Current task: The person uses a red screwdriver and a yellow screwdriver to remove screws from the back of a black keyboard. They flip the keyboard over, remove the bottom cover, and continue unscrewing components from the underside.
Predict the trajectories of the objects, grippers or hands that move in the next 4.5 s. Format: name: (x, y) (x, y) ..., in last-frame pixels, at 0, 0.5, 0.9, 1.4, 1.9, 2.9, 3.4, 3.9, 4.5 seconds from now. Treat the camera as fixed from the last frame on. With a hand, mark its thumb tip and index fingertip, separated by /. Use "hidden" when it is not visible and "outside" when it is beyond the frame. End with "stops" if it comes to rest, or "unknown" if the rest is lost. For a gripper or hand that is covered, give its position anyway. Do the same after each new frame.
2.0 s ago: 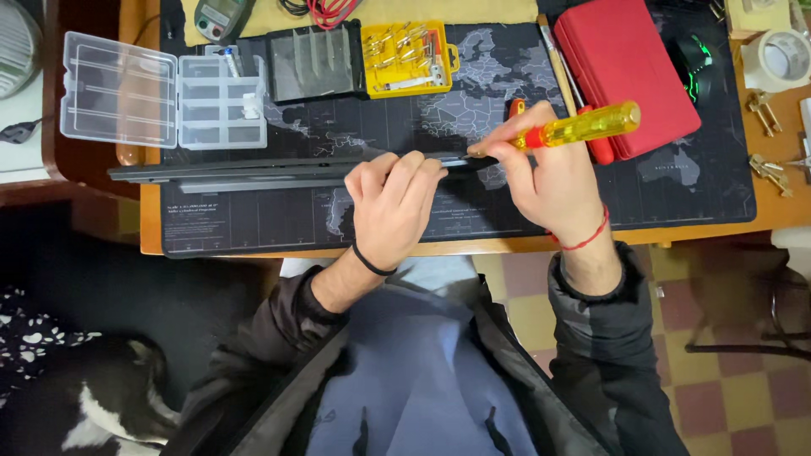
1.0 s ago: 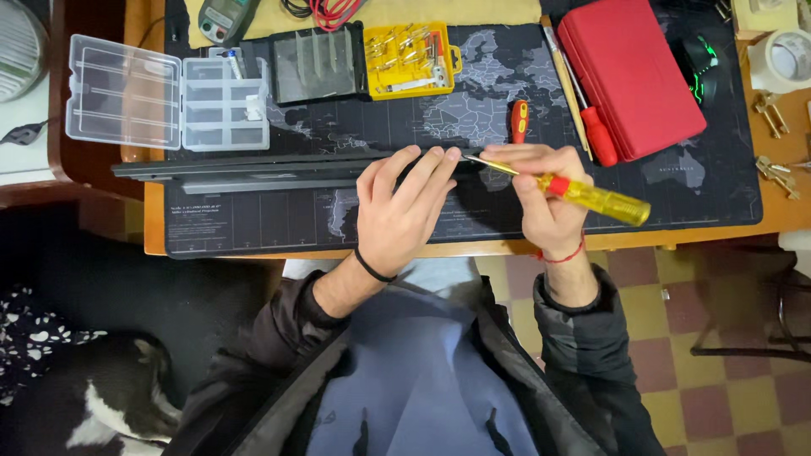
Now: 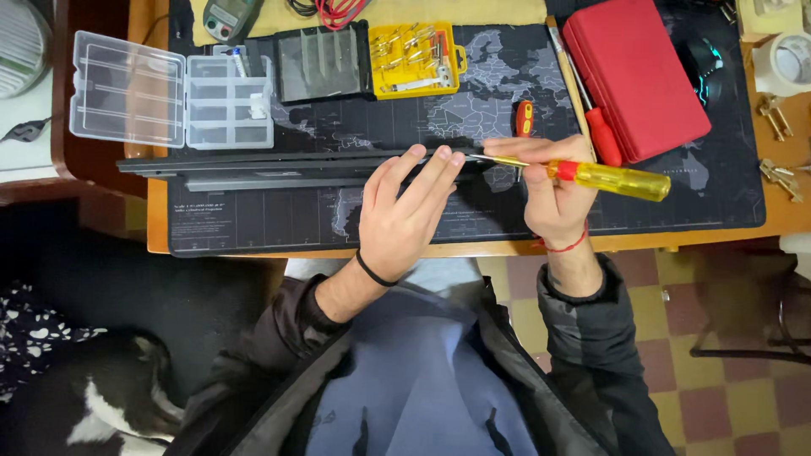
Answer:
yellow screwdriver with red collar: (570, 171) (546, 209) (556, 125) (536, 87) (550, 150) (577, 142) (554, 174) (514, 208) (531, 158)
left hand: (453, 181)/(460, 158) (457, 181)/(460, 156) (451, 183)/(455, 157) (432, 181)/(438, 157) (423, 180)/(436, 155) (420, 181)/(436, 153) (425, 178)/(438, 148) (422, 185)/(436, 156) (423, 185)/(437, 157)
right hand: (530, 166)/(519, 156) (486, 195)/(497, 176) (504, 129)/(499, 139) (489, 117)/(493, 119) (506, 152)/(496, 145) (532, 139)/(524, 136) (505, 168)/(506, 157) (455, 184)/(465, 167) (482, 152)/(478, 148)

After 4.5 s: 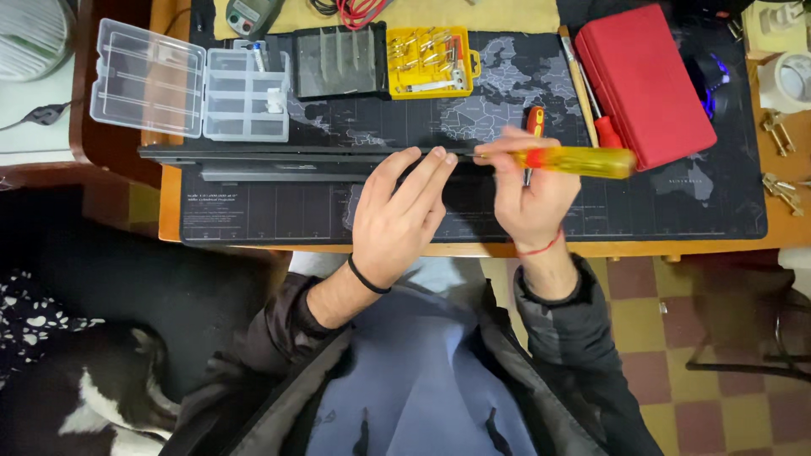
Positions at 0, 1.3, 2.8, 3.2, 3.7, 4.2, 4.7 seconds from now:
black keyboard: (318, 160) (324, 157) (340, 156) stops
yellow screwdriver with red collar: (545, 158) (576, 154) (614, 177) (612, 172) (596, 179) (587, 183) (578, 152)
left hand: (436, 183)/(452, 155) (447, 178)/(450, 147) (479, 174)/(505, 153) (491, 167)/(507, 154) (485, 166)/(503, 150) (487, 184)/(502, 150) (480, 186)/(505, 153)
right hand: (497, 151)/(493, 147) (536, 142)/(526, 140) (594, 168)/(575, 163) (596, 164)/(567, 169) (576, 174)/(550, 178) (561, 174)/(543, 176) (554, 148)/(547, 145)

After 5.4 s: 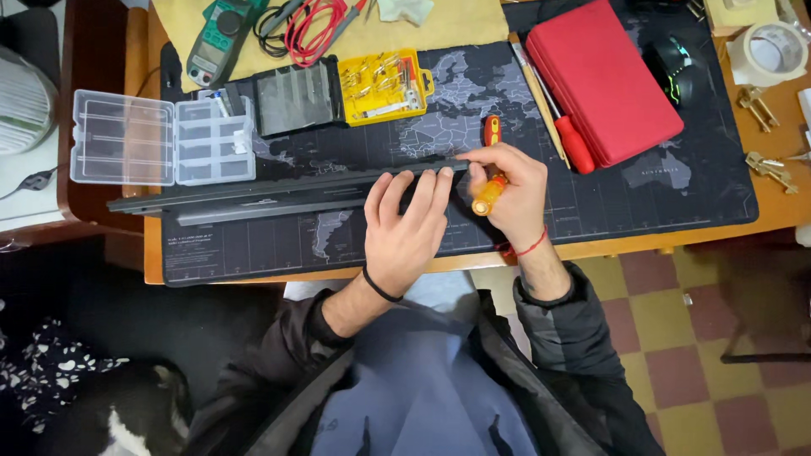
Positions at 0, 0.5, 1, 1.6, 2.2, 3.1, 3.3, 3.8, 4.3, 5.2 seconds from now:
yellow screwdriver with red collar: (495, 185) (495, 184) (498, 194) (494, 198) (520, 185) (499, 170) (490, 161) (473, 164) stops
left hand: (433, 202)/(449, 173) (442, 216)/(450, 195) (448, 202)/(464, 172) (455, 206)/(459, 176) (441, 200)/(459, 170) (426, 181)/(452, 158) (426, 177)/(449, 159) (431, 185)/(444, 159) (446, 202)/(462, 170) (447, 202)/(462, 177)
right hand: (470, 156)/(460, 160) (472, 151)/(461, 152) (471, 160)/(457, 159) (471, 162)/(455, 164) (494, 156)/(474, 149) (474, 170)/(484, 130) (504, 167)/(490, 127) (472, 156)/(456, 145) (471, 158)/(458, 154) (473, 163)/(461, 158)

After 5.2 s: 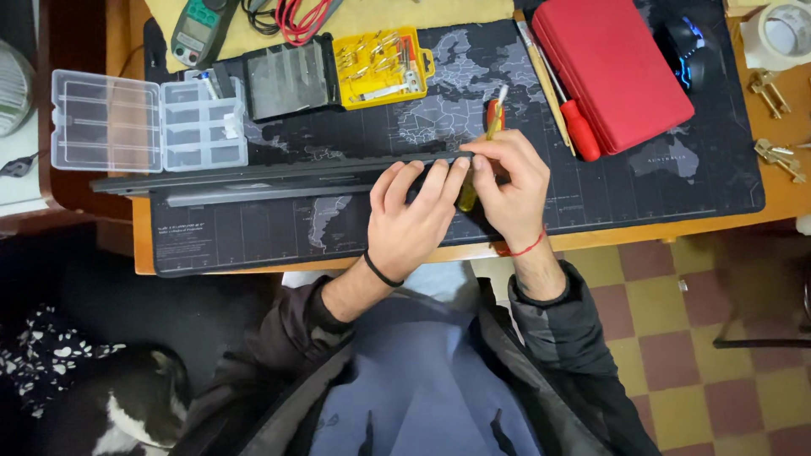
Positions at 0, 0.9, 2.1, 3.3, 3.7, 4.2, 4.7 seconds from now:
black keyboard: (284, 179) (283, 187) (290, 186) (284, 197) (309, 207) (317, 219) (327, 206)
left hand: (449, 191)/(465, 164) (394, 177)/(392, 164) (424, 165)/(413, 168) (395, 188)/(397, 174) (277, 211)/(274, 195) (300, 253)/(297, 231) (324, 253)/(310, 212)
right hand: (477, 150)/(464, 145) (479, 171)/(469, 142) (441, 175)/(444, 172) (453, 183)/(468, 165) (468, 203)/(480, 190) (474, 222)/(478, 225) (470, 214)/(477, 200)

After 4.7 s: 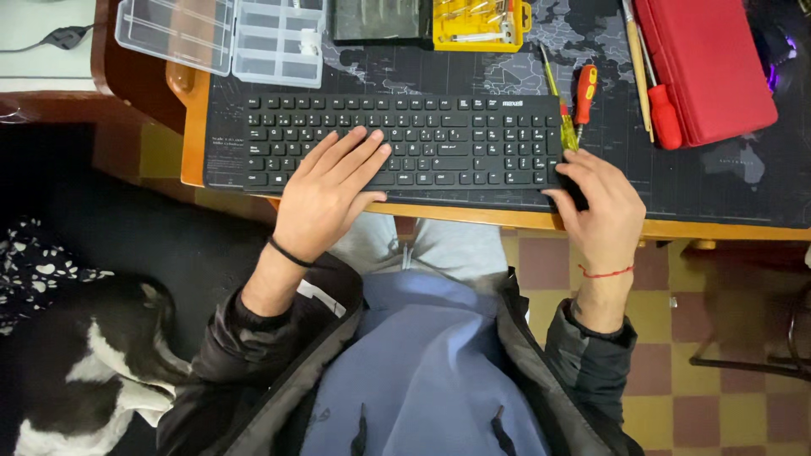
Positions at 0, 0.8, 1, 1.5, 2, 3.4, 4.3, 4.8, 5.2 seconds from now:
black keyboard: (403, 144) (422, 128) (422, 110) (430, 111) (423, 101) (412, 98) (415, 95) (442, 91) (455, 90)
left hand: (392, 193)/(390, 146) (406, 173)/(413, 132) (405, 146)/(410, 116) (414, 104)/(401, 116) (414, 90)/(392, 110) (341, 93)/(321, 95) (341, 96)/(327, 93) (381, 101)/(384, 91) (392, 82)/(382, 78)
right hand: (545, 180)/(558, 166) (490, 181)/(495, 170) (490, 156)/(487, 146) (477, 125)/(463, 121) (450, 115)/(452, 107) (443, 100)/(454, 96) (445, 95)/(458, 96) (466, 99)/(467, 103) (602, 97)/(628, 60)

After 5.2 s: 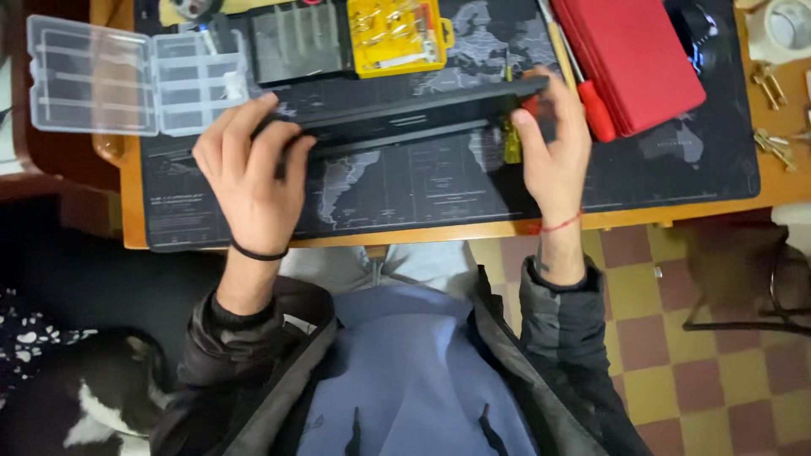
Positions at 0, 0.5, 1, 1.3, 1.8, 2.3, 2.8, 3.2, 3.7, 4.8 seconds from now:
black keyboard: (374, 127) (337, 138) (322, 160) (322, 168) (328, 173) (339, 183) stops
left hand: (308, 129)/(295, 129) (277, 114)/(284, 102) (276, 128)/(279, 111) (293, 130)/(287, 115) (305, 132)/(296, 128) (322, 139)/(315, 129) (453, 118)/(448, 125) (460, 111)/(453, 126) (451, 111)/(451, 127) (474, 126)/(470, 127)
right hand: (521, 111)/(537, 73) (518, 117)/(524, 102) (490, 144)/(495, 128) (478, 146)/(489, 123) (474, 146)/(489, 128) (477, 149)/(489, 129) (470, 175)/(484, 147) (470, 179)/(482, 151) (471, 179)/(480, 151) (460, 206)/(480, 150)

